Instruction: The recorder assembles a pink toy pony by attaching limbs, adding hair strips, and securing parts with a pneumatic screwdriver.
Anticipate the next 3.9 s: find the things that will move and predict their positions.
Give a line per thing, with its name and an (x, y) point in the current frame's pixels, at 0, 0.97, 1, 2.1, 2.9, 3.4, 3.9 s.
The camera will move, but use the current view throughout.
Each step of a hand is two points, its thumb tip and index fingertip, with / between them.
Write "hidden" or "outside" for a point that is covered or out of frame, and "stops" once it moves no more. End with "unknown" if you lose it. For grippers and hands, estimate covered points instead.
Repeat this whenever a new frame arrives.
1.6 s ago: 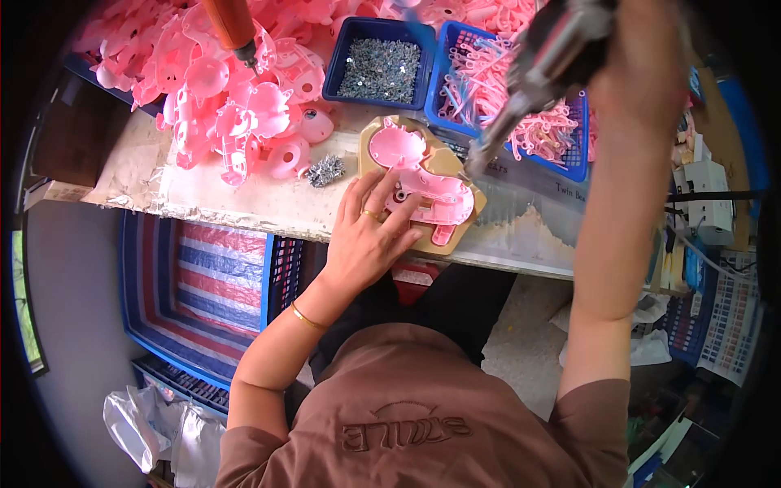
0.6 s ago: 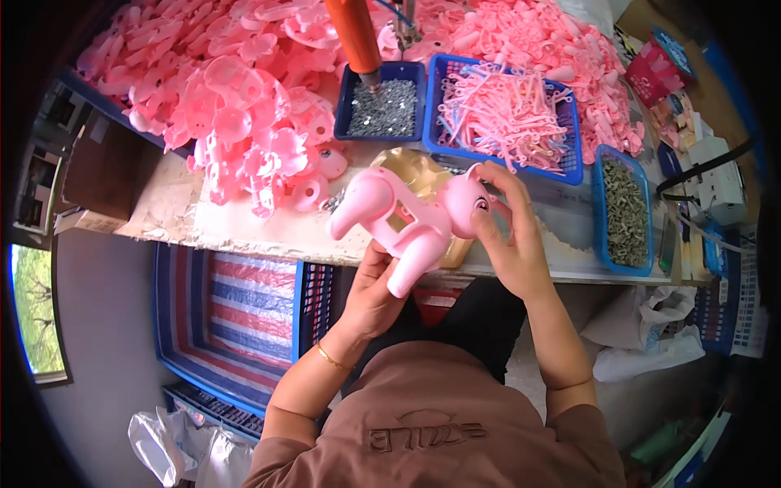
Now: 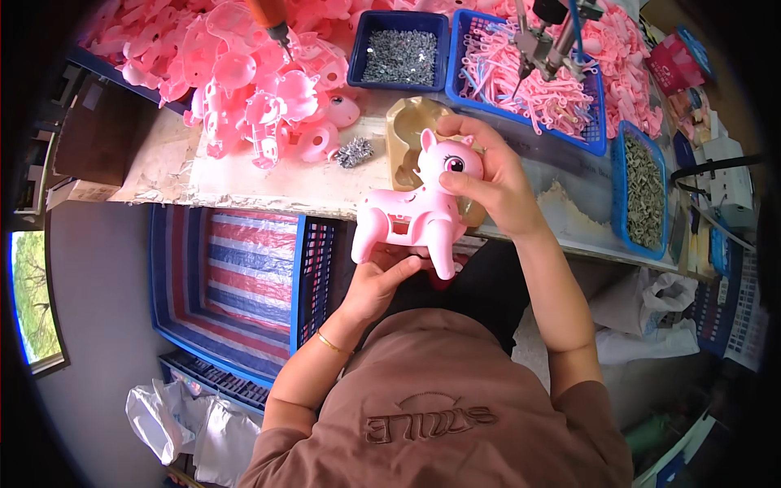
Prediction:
pink pony half with legs: (417, 207) (320, 178) (311, 184) (294, 196) (290, 198) (305, 192) (385, 161)
left hand: (421, 261)/(416, 217) (272, 212)/(312, 198) (268, 213)/(309, 201) (264, 210)/(308, 178) (268, 206)/(312, 174) (268, 206)/(325, 183) (310, 192)/(344, 172)
right hand: (443, 177)/(441, 127) (385, 243)/(387, 183) (367, 255)/(367, 207) (312, 290)/(316, 260) (319, 294)/(320, 261) (326, 289)/(328, 250) (404, 192)/(423, 148)

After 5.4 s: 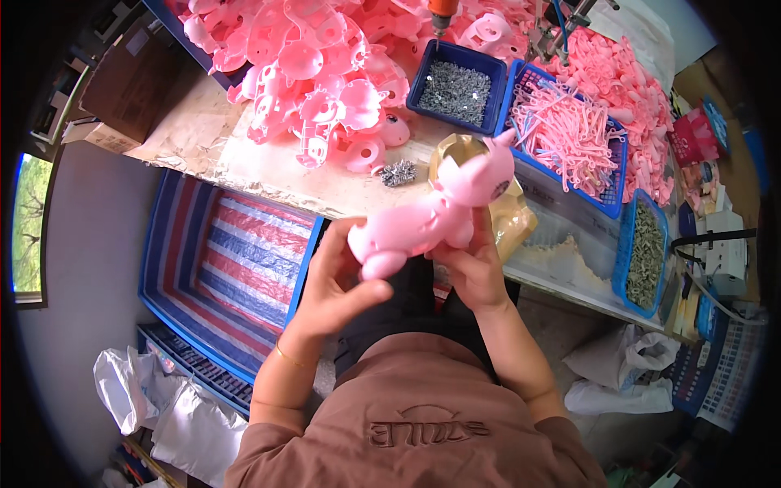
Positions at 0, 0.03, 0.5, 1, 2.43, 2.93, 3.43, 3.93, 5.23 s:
pink pony half with legs: (430, 220) (435, 223) (485, 233) (479, 247) (411, 193) (409, 181) (406, 178) (386, 197) (400, 196)
left hand: (388, 286)/(377, 230) (401, 297)/(389, 243) (425, 289)/(423, 253) (453, 297)/(442, 234) (369, 247)/(345, 204) (390, 257)/(349, 201) (354, 234)/(358, 204) (354, 225)/(360, 215) (367, 245)/(371, 221)
right hand: (435, 253)/(453, 182) (435, 250)/(451, 184) (481, 213)/(423, 203) (483, 242)/(451, 226) (430, 252)/(457, 191) (427, 256)/(448, 199) (428, 255)/(446, 195) (401, 278)/(411, 243) (438, 269)/(437, 255)

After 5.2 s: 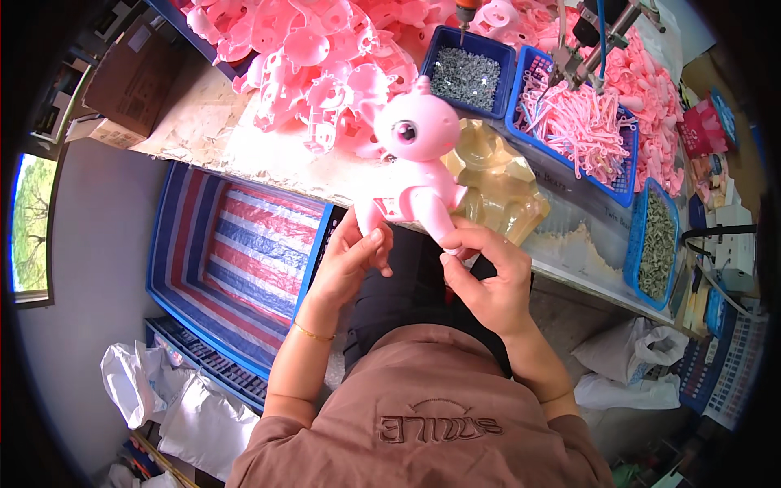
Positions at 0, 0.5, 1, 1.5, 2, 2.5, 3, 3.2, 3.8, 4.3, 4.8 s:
pink pony half with legs: (411, 181) (467, 203) (477, 209) (329, 228) (268, 226) (266, 255) (318, 258) stops
pink pony leg: hidden hidden hidden hidden hidden hidden hidden hidden hidden (649, 76) (557, 178)
left hand: (378, 231)/(381, 207) (490, 334)/(502, 241) (480, 331)/(504, 279) (336, 256)/(336, 237) (269, 238)/(265, 228) (266, 263)/(261, 252) (310, 295)/(293, 289) (313, 297)/(300, 290) (321, 244)/(320, 249) (481, 187)/(493, 176) (542, 210)/(562, 192)
right hand: (451, 256)/(450, 240) (427, 240)/(416, 204) (450, 254)/(418, 222) (348, 306)/(340, 288) (416, 307)/(411, 307) (431, 303)/(425, 302) (428, 300)/(423, 300) (427, 299)/(422, 300) (618, 142)/(613, 139) (641, 73)/(642, 71) (626, 122)/(623, 112)

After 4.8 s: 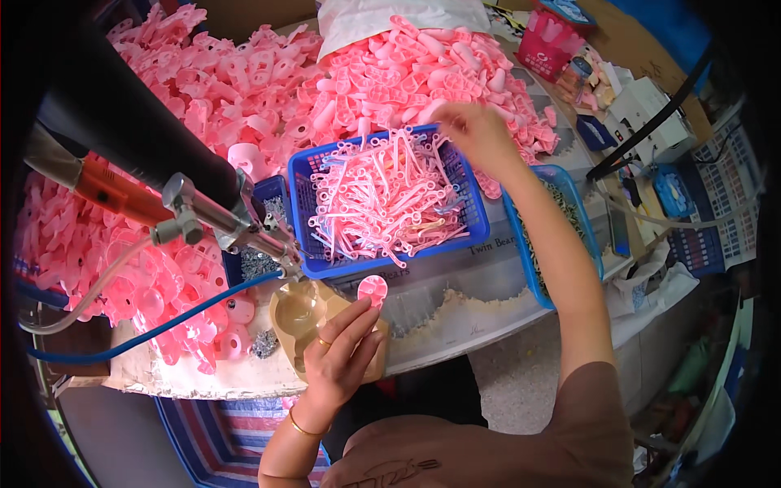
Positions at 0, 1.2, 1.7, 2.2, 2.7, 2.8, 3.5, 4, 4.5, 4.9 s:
pink pony leg: (371, 295) (362, 392) (258, 450) outside (207, 457) (210, 424) (342, 362) (342, 358) (323, 376) (300, 380)
pink pony leg: (430, 113) (352, 322) (243, 434) outside hidden hidden hidden hidden hidden hidden
pink pony leg: hidden hidden hidden hidden hidden hidden hidden (415, 85) (438, 63) (335, 361)
left hand: (376, 332)/(377, 312) (348, 345)/(357, 323) (251, 442)/(257, 433) outside (182, 458)/(192, 452) (185, 428)/(196, 422) (328, 373)/(329, 360) (335, 371)/(332, 359) (325, 397)/(316, 386) (304, 399)/(291, 390)
right hand: (435, 140)/(427, 131) (370, 336)/(337, 311) (335, 335)/(319, 325) (299, 340)/(290, 335) (306, 382)/(296, 376) (305, 404)/(288, 395) (450, 198)/(444, 190) (419, 91)/(416, 79) (459, 47)/(453, 41) (356, 346)/(348, 330)

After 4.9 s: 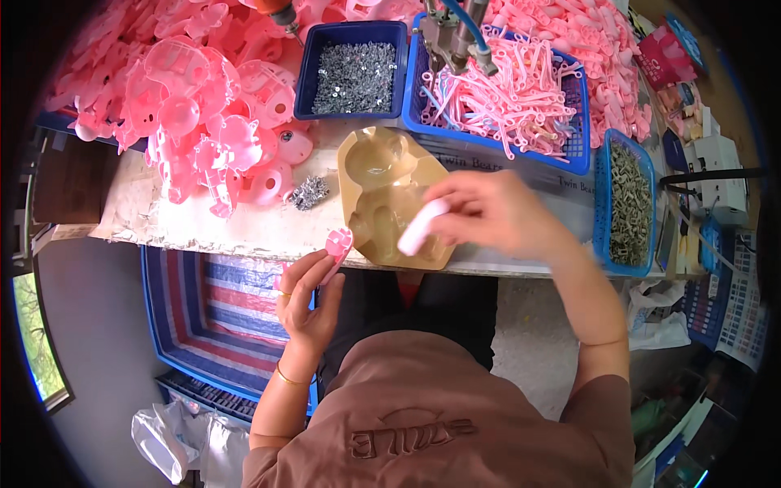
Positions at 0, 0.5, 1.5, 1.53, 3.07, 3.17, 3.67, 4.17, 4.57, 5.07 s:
pink pony leg: (337, 249) (420, 236) (432, 236) (430, 237) (436, 250) stops
pink pony leg: (422, 227) (381, 237) (381, 237) (381, 237) (381, 237) (381, 237) hidden hidden hidden hidden
pink pony body shell: (217, 178) (217, 178) (217, 178) (217, 178) (400, 197) stops
left hand: (334, 274)/(327, 257) (420, 270)/(428, 251) (376, 242)/(364, 205) (344, 226)/(327, 194) (387, 243)/(373, 191) (387, 243)/(375, 189) (402, 238)/(391, 185) (400, 241)/(389, 204) (402, 240)/(389, 211) (404, 221)/(404, 196)
right hand: (438, 222)/(429, 203) (448, 170)/(444, 162) (439, 236)/(439, 203) (438, 233)/(438, 201) (433, 248)/(412, 231) (434, 248)/(414, 232) (468, 218)/(456, 203) (465, 236)/(458, 220) (465, 228)/(459, 214) (513, 95)/(526, 99)

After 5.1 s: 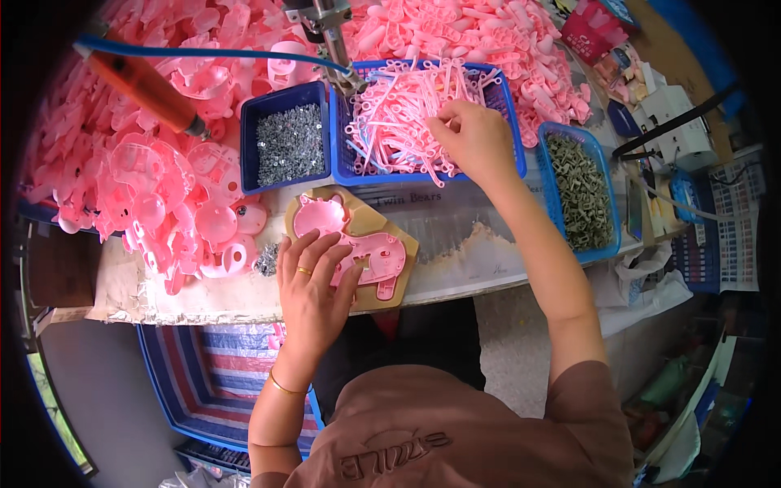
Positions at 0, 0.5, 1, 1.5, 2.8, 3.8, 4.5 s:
pink pony body shell: (351, 246) (327, 244) stops
thin pink link strip with eyelets: (437, 126) (452, 248) (609, 213) (608, 211) (459, 217) (424, 257) (411, 264)
small grey-green plastic connector: hidden hidden hidden (574, 198) (421, 221) (406, 253) (397, 263)
left hand: (353, 269)/(346, 247) (429, 246)/(429, 242) (573, 224)/(579, 213) (573, 208)/(576, 201) (423, 234)/(425, 209) (399, 258)/(416, 244) (389, 259)/(396, 244)
right hand: (430, 122)/(445, 121) (456, 260)/(458, 246) (607, 220)/(598, 221) (606, 218)/(597, 218) (459, 234)/(453, 232) (428, 260)/(429, 260) (418, 267)/(417, 263)

